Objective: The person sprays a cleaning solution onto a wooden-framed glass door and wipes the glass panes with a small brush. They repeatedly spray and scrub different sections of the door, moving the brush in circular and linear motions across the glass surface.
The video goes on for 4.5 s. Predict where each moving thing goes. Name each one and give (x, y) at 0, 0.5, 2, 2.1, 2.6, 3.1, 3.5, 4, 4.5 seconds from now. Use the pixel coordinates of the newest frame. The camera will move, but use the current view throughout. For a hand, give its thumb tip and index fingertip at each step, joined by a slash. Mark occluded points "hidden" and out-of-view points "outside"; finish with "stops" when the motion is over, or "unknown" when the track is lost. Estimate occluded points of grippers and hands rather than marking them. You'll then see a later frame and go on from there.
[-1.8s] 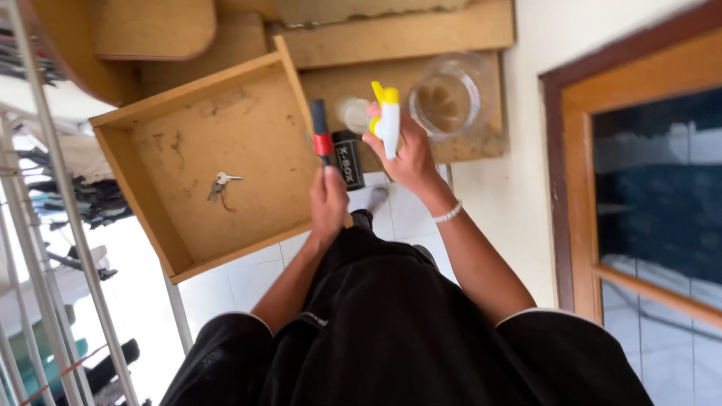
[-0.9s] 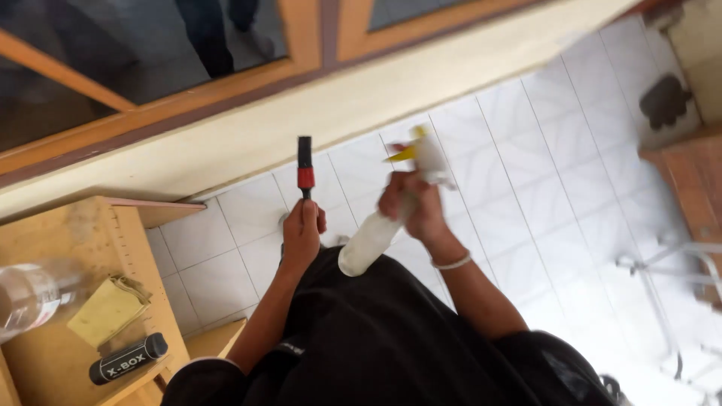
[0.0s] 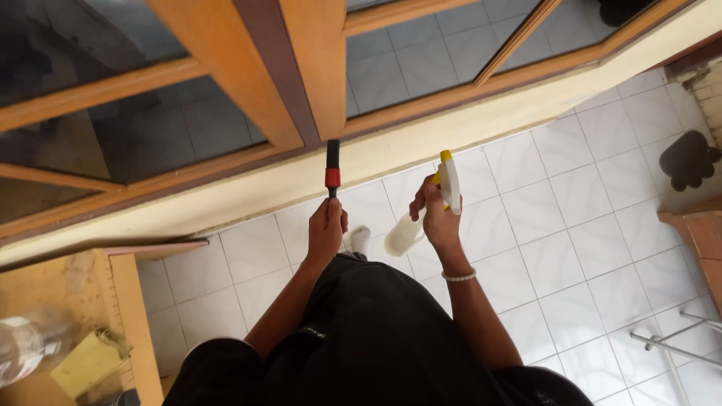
small black brush with red band: (333, 178) (351, 171) (426, 213) (427, 213) (424, 220) (407, 214) (415, 199) (470, 191) (533, 184)
spray bottle with white and yellow head: (428, 206) (432, 213) (517, 247) (515, 246) (487, 258) (510, 241) (521, 235) (570, 230) (595, 215)
left hand: (332, 199)/(343, 219) (348, 190)/(353, 210) (429, 230)/(439, 248) (431, 232)/(441, 249) (428, 238)/(439, 253) (412, 232)/(424, 249) (416, 217)/(423, 237) (466, 209)/(462, 229) (530, 202)/(530, 221)
right hand: (429, 183)/(417, 191) (432, 193)/(424, 192) (507, 231)/(507, 218) (506, 230)/(505, 229) (479, 250)/(482, 245) (506, 227)/(497, 220) (523, 217)/(524, 199) (571, 219)/(594, 196) (589, 191)/(584, 202)

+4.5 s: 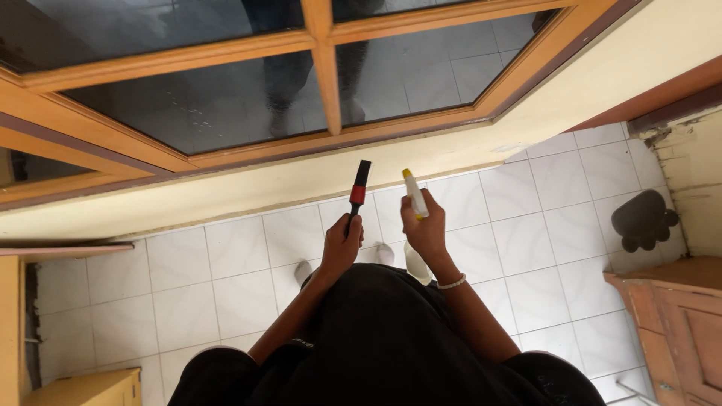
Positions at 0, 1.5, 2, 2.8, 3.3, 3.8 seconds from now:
small black brush with red band: (358, 196) (373, 195) (378, 196) (379, 193) (377, 200) (359, 213)
spray bottle with white and yellow head: (416, 222) (480, 213) (490, 213) (514, 203) (481, 227) (472, 207)
left hand: (357, 216)/(362, 235) (379, 213)/(391, 229) (384, 213)/(395, 231) (384, 210)/(395, 229) (382, 217)/(394, 236) (367, 229)/(379, 247)
right hand: (406, 198)/(405, 209) (469, 192)/(475, 188) (490, 183)/(485, 193) (513, 170)/(507, 183) (459, 201)/(466, 209) (477, 172)/(478, 178)

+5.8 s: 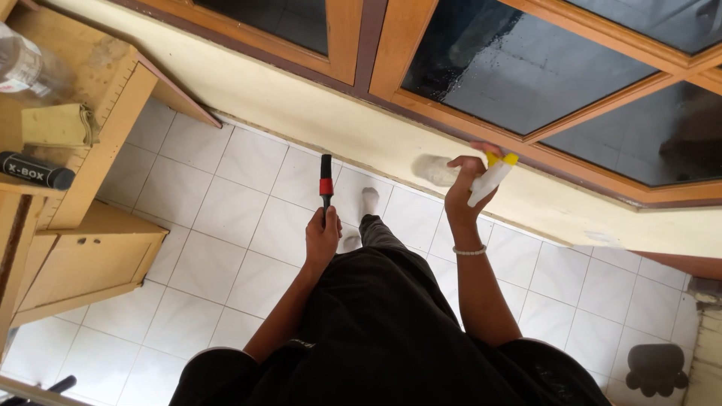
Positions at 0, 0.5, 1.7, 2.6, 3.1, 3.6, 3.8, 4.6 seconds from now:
small black brush with red band: (326, 187) (322, 158) (405, 78) (476, 63) (502, 67) (487, 67) (558, 98) (578, 92)
spray bottle with white and yellow head: (468, 176) (400, 193) (425, 183) (481, 195) (494, 196) (505, 198) (508, 204) (514, 211)
left hand: (330, 206)/(340, 225) (329, 176)/(342, 195) (399, 111)/(403, 110) (467, 103)/(464, 85) (489, 101)/(493, 91) (484, 106)/(488, 94) (537, 126)/(533, 116) (555, 119)/(556, 119)
right hand: (476, 159)/(483, 146) (376, 186)/(387, 169) (425, 159)/(426, 145) (475, 177)/(473, 160) (492, 178)/(491, 161) (504, 181)/(502, 165) (506, 186)/(505, 171) (508, 193)/(511, 178)

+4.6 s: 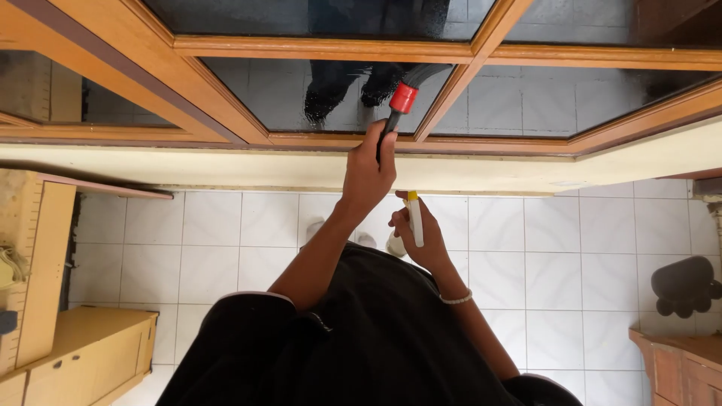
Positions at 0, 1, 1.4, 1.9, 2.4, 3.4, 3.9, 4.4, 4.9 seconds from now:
small black brush with red band: (403, 99) (396, 107) (390, 136) (389, 131) (380, 121) (398, 124) (396, 178) (370, 177) (324, 176)
spray bottle with white and yellow head: (408, 228) (401, 233) (396, 234) (392, 231) (399, 226) (398, 225) (398, 220) (364, 231) (354, 225)
left hand: (391, 136)/(397, 132) (379, 142)/(382, 125) (371, 150)/(372, 149) (371, 150)/(373, 140) (363, 150)/(362, 134) (381, 154)/(383, 142) (388, 239)/(393, 208) (383, 236)/(374, 225) (357, 240)/(337, 212)
right hand: (395, 213)/(397, 193) (388, 217)/(390, 199) (382, 220)/(385, 201) (377, 217)/(380, 198) (384, 214)/(387, 194) (384, 212)/(386, 193) (382, 207)/(394, 175) (344, 246)/(345, 196) (352, 225)/(345, 198)

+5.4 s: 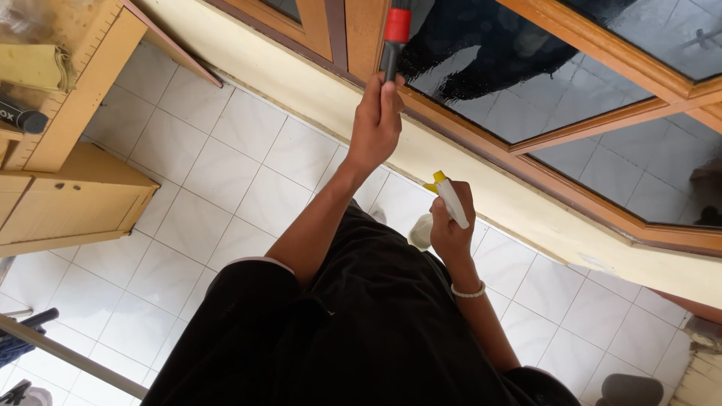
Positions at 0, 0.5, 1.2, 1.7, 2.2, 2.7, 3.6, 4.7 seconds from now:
small black brush with red band: (397, 28) (413, 52) (398, 94) (399, 96) (400, 92) (417, 88) (416, 106) (444, 103)
spray bottle with white and yellow head: (439, 213) (444, 209) (448, 206) (530, 174) (527, 184) (549, 183) (592, 168) (591, 164)
left hand: (391, 87)/(405, 84) (407, 101)/(421, 106) (398, 121)/(409, 133) (396, 123)/(404, 136) (399, 120)/(409, 133) (413, 120)/(423, 139) (416, 132)/(419, 147) (418, 125)/(414, 122)
right hand: (438, 198)/(439, 185) (446, 193)/(441, 188) (447, 187)/(447, 173) (529, 146)/(535, 135) (538, 149)/(540, 141) (579, 162)/(580, 146) (647, 119)/(631, 133) (645, 118)/(635, 129)

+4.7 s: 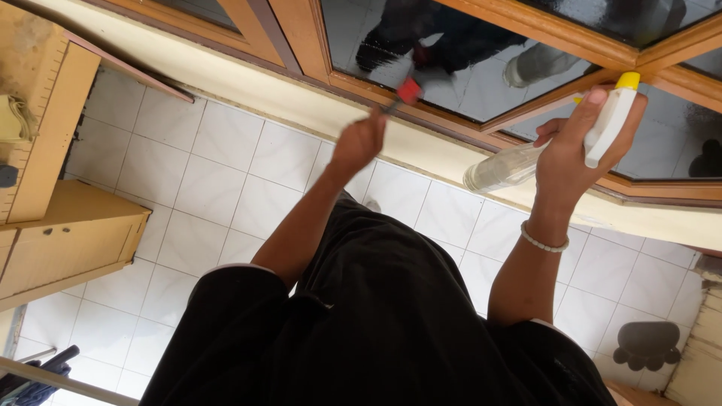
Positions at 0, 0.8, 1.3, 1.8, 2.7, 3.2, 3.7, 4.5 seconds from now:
small black brush with red band: (407, 91) (392, 60) (417, 64) (477, 96) (449, 92) (460, 117) (462, 115) (448, 115)
left hand: (383, 119)/(380, 116) (373, 96)/(371, 96) (395, 101)/(392, 95) (446, 130)/(432, 128) (415, 108)/(407, 104) (427, 129)/(420, 113) (435, 124)/(413, 120) (424, 125)/(414, 117)

